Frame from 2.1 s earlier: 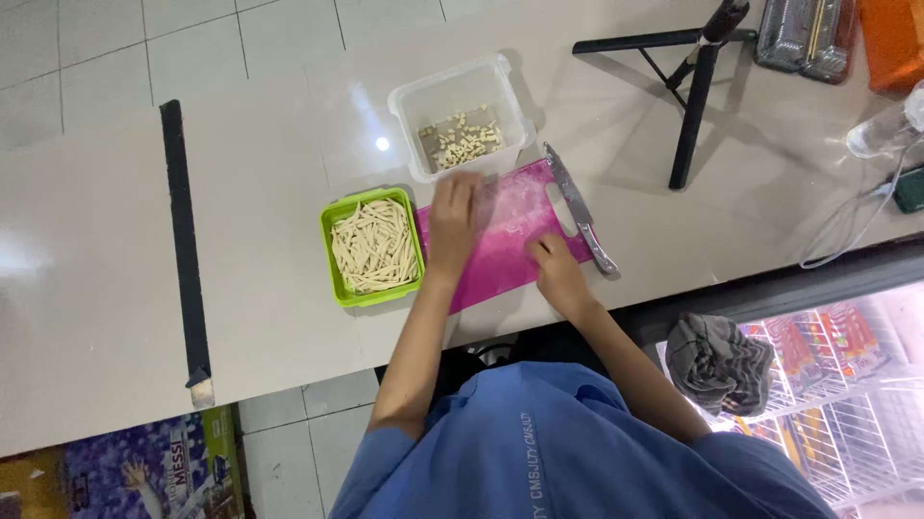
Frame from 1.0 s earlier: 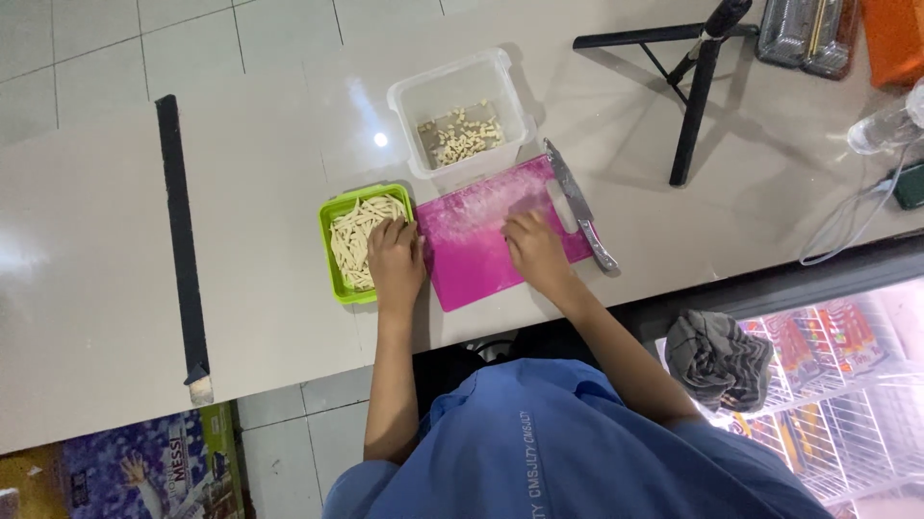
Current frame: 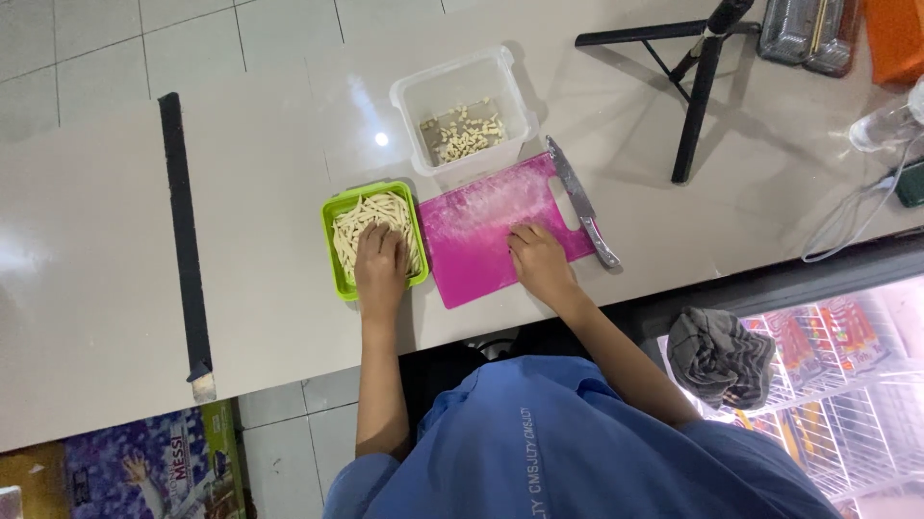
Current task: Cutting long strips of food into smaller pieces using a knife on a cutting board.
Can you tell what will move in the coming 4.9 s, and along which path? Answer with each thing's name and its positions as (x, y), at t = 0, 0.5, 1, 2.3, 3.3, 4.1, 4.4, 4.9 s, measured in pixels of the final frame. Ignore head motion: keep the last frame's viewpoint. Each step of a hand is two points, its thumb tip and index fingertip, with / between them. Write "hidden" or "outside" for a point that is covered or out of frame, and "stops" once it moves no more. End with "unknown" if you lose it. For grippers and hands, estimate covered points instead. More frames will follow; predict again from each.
straight pale food strip: hidden hidden hidden hidden hidden (429, 221) (442, 236) (442, 236)
left hand: (402, 243)/(397, 234) (401, 248)/(397, 242) (370, 236)/(364, 230) (367, 230)/(360, 214) (357, 225)/(358, 221) (414, 221)/(392, 194) (403, 223)/(399, 198) (400, 214)/(397, 210)
right hand: (512, 254)/(508, 241) (504, 251)/(501, 241) (415, 234)/(408, 225) (388, 202)/(379, 189) (452, 211)/(447, 206) (456, 215)/(451, 210) (477, 221)/(472, 216) (483, 235)/(480, 231)

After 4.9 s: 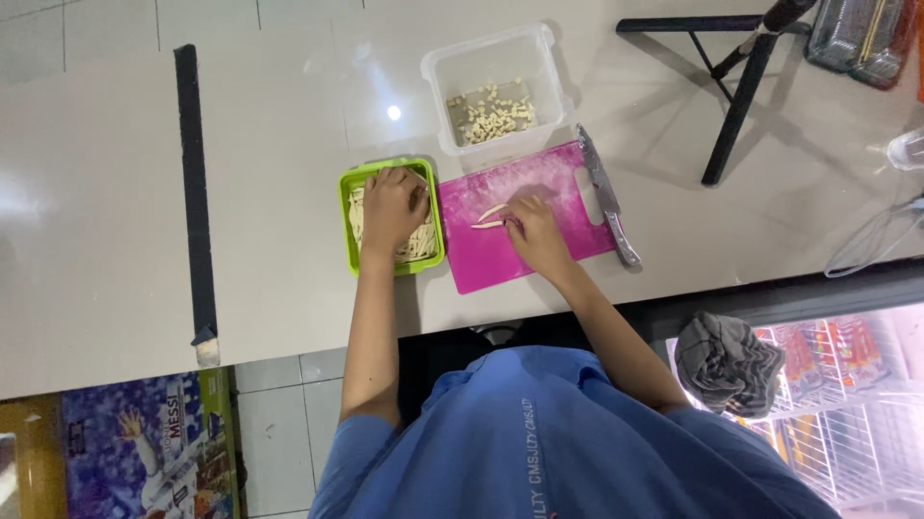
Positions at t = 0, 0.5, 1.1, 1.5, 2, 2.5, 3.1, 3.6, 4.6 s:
left hand: (426, 195)/(423, 189) (427, 195)/(425, 184) (408, 174)/(408, 174) (374, 165)/(375, 159) (397, 172)/(395, 160) (397, 171)/(389, 152) (401, 167)/(388, 147) (399, 176)/(402, 144) (404, 190)/(398, 161)
right hand: (509, 224)/(507, 219) (509, 230)/(507, 224) (510, 231)/(508, 223) (475, 221)/(471, 217) (414, 178)/(404, 165) (447, 182)/(442, 178) (413, 186)/(407, 168) (420, 173)/(417, 164) (418, 171)/(413, 161)

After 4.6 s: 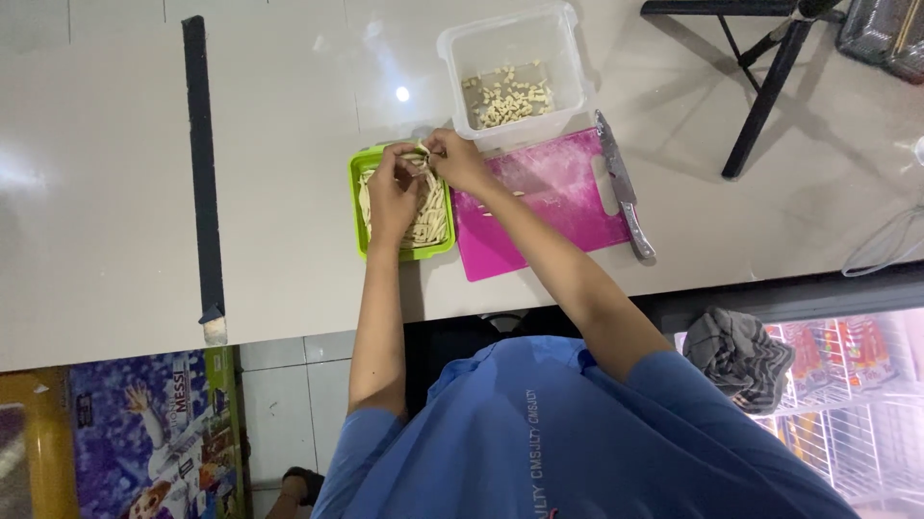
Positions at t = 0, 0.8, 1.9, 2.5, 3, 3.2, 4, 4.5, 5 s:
hooked pale food strip: hidden (430, 171) hidden (514, 190) stops
short pale food strip: hidden hidden hidden (442, 192) (506, 193) (529, 193) (539, 199) stops
left hand: (418, 178)/(414, 149) (420, 179)/(415, 142) (439, 199)/(436, 183) (436, 194)/(433, 190) (435, 205)/(430, 191) (436, 225)/(437, 210) (429, 240)/(424, 227) stops
right hand: (433, 159)/(427, 148) (438, 174)/(430, 162) (493, 193)/(480, 184) (449, 212)/(443, 194) (522, 195)/(521, 191) (537, 201)/(535, 193) (443, 238)/(439, 229) (435, 243)/(430, 230) (457, 234)/(453, 224)

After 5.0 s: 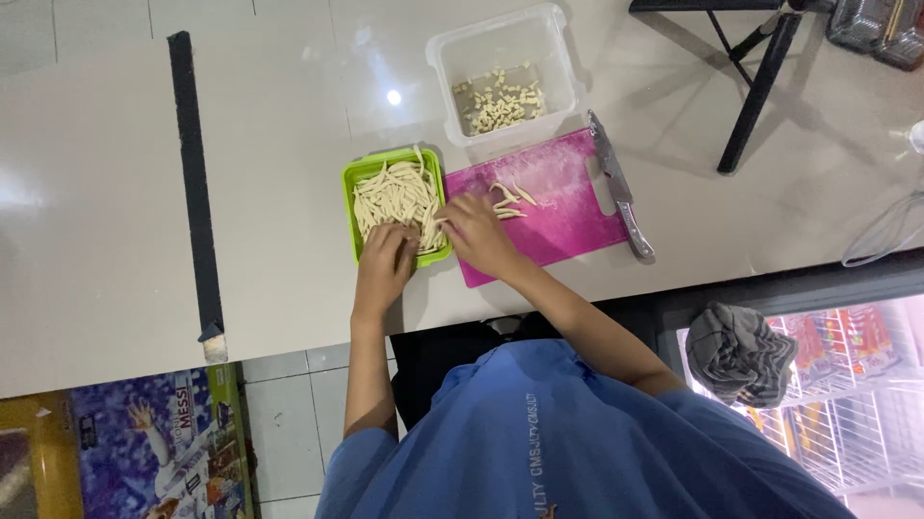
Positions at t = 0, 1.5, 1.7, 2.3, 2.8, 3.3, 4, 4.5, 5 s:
long curved pale food strip: (442, 221) (539, 168) stops
left hand: (413, 242)/(410, 232) (397, 242)/(387, 217) (392, 235)/(380, 212) (392, 243)/(403, 230) (398, 236)/(405, 220) (390, 224)/(389, 208) (381, 222)/(376, 200) (386, 200)/(379, 183) (465, 194)/(473, 178)
right hand: (444, 230)/(440, 221) (411, 242)/(404, 232) (421, 243)/(418, 240) (428, 229)/(422, 222) (506, 172)/(496, 163) (456, 197)/(447, 191) (401, 220)/(403, 212) (385, 187)/(383, 184) (494, 179)/(490, 173)

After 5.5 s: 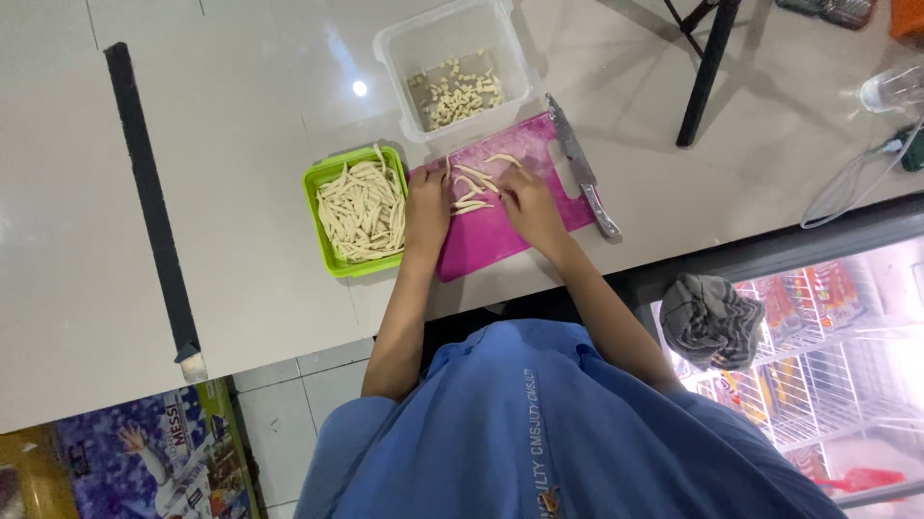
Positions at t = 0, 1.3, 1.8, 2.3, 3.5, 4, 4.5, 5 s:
steel kitchen knife: (583, 167) (583, 167) (583, 167) (582, 163) (541, 234) (548, 234) (541, 239) (551, 230)
long curved pale food strip: (504, 157) (507, 156) (502, 211) (513, 204) stops
small bunch of pale food strips: (471, 187) (469, 177) (445, 173) (441, 180) stops
left hand: (445, 181)/(445, 168) (475, 206)/(476, 187) (473, 205)/(477, 177) (499, 209)/(495, 194) (515, 206)/(514, 198) stops
right hand: (502, 194)/(501, 187) (513, 172)/(518, 156) (515, 210)/(513, 203) (572, 197)/(586, 178) (544, 265)/(558, 268) (553, 264)/(565, 269) (546, 270)/(559, 274) (553, 259)/(564, 260)

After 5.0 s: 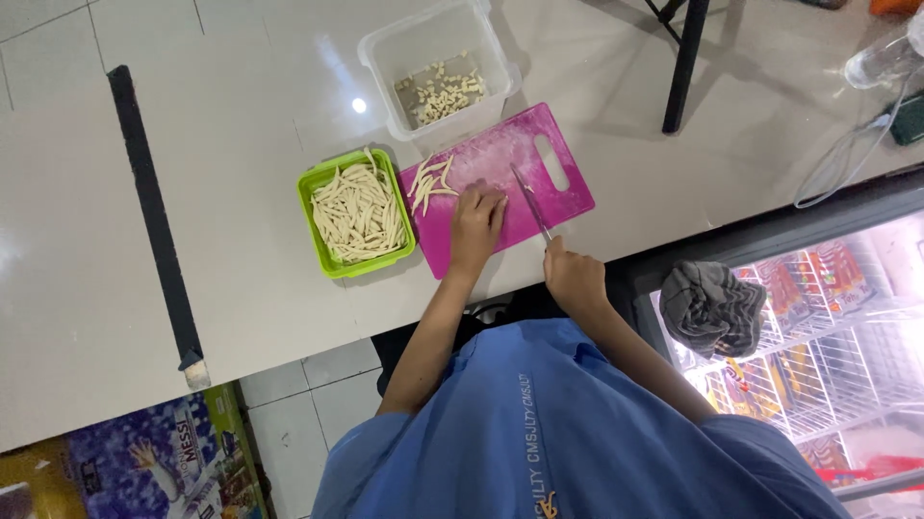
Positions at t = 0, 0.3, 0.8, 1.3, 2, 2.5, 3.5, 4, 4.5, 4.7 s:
steel kitchen knife: (543, 226) (538, 238) (527, 225) (537, 239) (542, 235) (534, 243) (537, 239) (533, 233) (524, 231) (533, 230)
right hand: (546, 255)/(557, 255) (541, 266)/(553, 270) (530, 253)/(541, 253) (540, 265)/(552, 268) (546, 263)/(560, 263) (538, 274)/(551, 276) (540, 267)/(553, 272) (542, 259)/(552, 257) (529, 254)/(539, 252) (538, 254)/(549, 256)

